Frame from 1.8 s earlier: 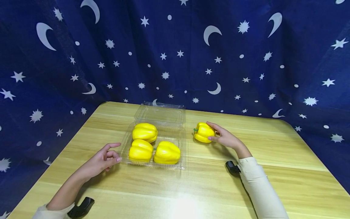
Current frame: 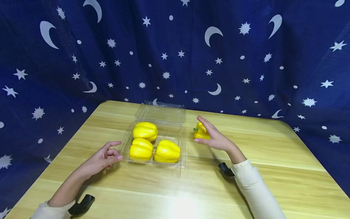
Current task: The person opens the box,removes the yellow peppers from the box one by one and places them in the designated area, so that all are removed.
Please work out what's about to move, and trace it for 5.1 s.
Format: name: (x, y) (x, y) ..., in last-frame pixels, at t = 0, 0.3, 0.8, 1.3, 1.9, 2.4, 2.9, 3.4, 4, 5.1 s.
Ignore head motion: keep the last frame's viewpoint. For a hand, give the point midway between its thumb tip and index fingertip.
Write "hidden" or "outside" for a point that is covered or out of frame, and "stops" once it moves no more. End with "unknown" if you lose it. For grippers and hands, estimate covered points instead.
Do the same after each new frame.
yellow bell pepper: (167, 151) (167, 151) (167, 151) (167, 151) (167, 152) (167, 151) (170, 146) (177, 140) (198, 137) (229, 133)
right hand: (200, 129) (191, 133) (177, 143) (172, 148) (171, 149) (171, 148) (176, 144) (184, 139) (204, 137) (237, 132)

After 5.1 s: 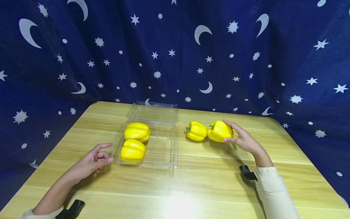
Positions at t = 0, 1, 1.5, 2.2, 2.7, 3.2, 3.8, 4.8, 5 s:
right hand: (228, 131) (230, 134) (230, 133) (230, 133) (231, 133) (228, 130) (183, 128) (136, 149) (135, 148)

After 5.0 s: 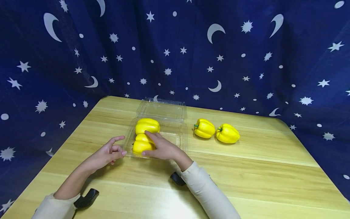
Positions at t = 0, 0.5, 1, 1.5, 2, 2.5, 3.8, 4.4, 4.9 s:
yellow bell pepper: (144, 145) (144, 145) (146, 144) (146, 144) (147, 143) (149, 142) (180, 136) (192, 134) (200, 136)

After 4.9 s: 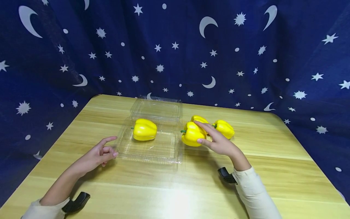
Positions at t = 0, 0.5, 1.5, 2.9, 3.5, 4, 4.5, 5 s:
yellow bell pepper: (194, 134) (197, 138) (198, 141) stops
right hand: (200, 132) (202, 136) (201, 138) (205, 137) (205, 137) (206, 137) (203, 132) (178, 127)

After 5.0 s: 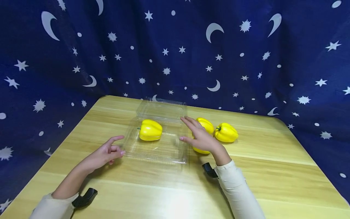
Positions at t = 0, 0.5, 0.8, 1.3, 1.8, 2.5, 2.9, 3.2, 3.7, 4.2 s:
yellow bell pepper: (150, 130) (150, 130) (150, 130) (151, 131) (148, 134) (147, 137) (150, 134) (155, 133) (172, 129) (200, 130)

